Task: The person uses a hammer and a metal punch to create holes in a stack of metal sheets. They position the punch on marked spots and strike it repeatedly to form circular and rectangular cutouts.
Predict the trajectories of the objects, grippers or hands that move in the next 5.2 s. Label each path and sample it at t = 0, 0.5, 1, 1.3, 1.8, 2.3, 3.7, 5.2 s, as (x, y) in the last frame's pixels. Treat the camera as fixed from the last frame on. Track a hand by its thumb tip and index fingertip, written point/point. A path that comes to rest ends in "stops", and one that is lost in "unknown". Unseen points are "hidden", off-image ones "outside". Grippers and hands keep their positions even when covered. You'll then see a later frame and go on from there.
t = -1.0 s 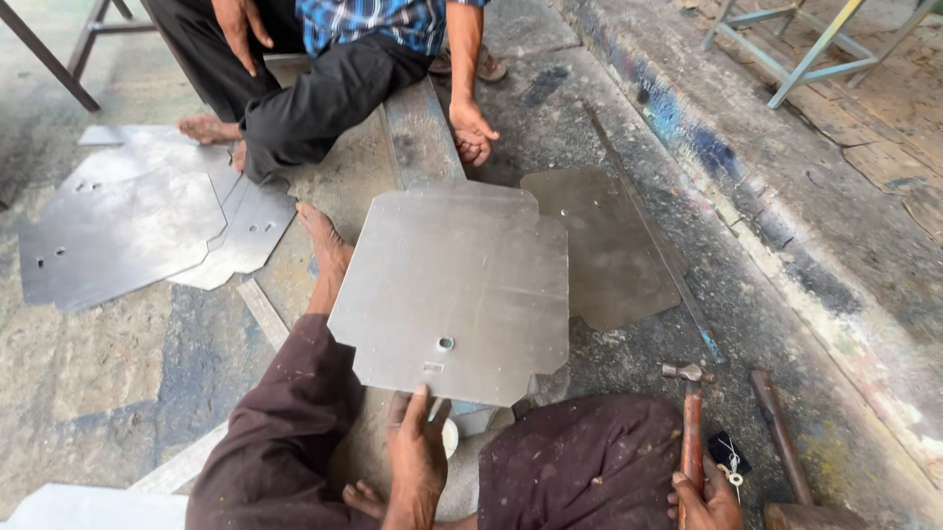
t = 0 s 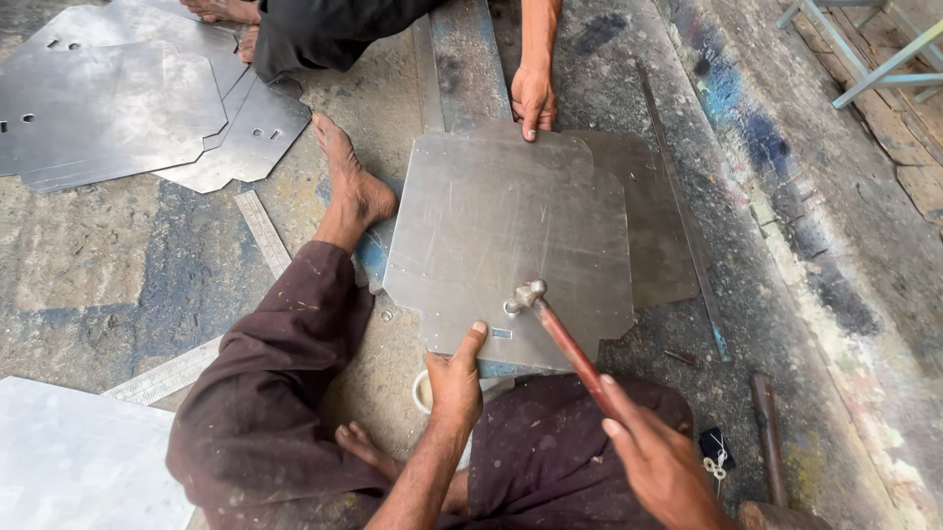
notched gray metal sheet with two holes: (510, 247) (507, 248) (504, 247) (505, 247) (507, 247) (507, 249) (507, 248) (516, 210)
ball-peen hammer with red handle: (575, 358) (589, 349) (604, 331) (613, 338) (608, 352) (586, 350) (576, 351) (685, 391)
left hand: (478, 330)/(467, 319) (479, 326)/(479, 320) (476, 325)/(477, 322) (477, 326)/(475, 318) (478, 328)/(472, 319) (478, 328)/(473, 318) (473, 330)/(464, 318) (497, 400)/(524, 344)
right hand: (607, 436)/(609, 385) (620, 415)/(629, 364) (628, 405)/(640, 354) (636, 410)/(648, 358) (639, 426)/(645, 375) (627, 427)/(628, 376) (619, 423)/(611, 369) (686, 468)/(701, 432)

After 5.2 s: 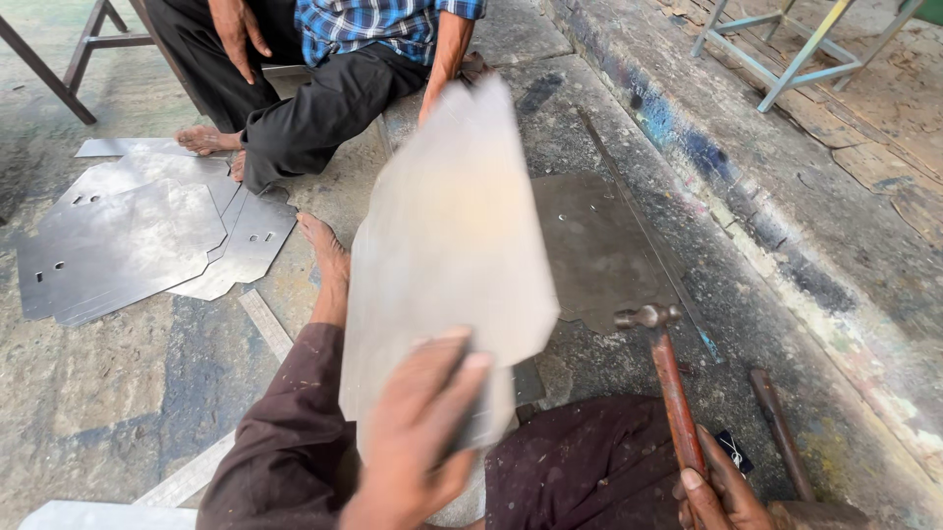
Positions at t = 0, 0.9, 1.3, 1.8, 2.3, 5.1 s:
notched gray metal sheet with two holes: (446, 265) (467, 306) (462, 301) (463, 301) (463, 299) hidden
ball-peen hammer with red handle: (675, 397) (597, 401) (563, 383) (545, 378) (558, 389) (686, 412)
left hand: (463, 427)/(470, 372) (455, 440)/(450, 441) (446, 394)/(450, 390) (448, 394)/(450, 389) (449, 393)/(454, 389) (374, 235)/(299, 196)
right hand: (691, 473)/(700, 435) (643, 484)/(642, 436) (604, 445)/(600, 398) (591, 441)/(583, 393) (610, 451)/(599, 404) (678, 450)/(688, 427)

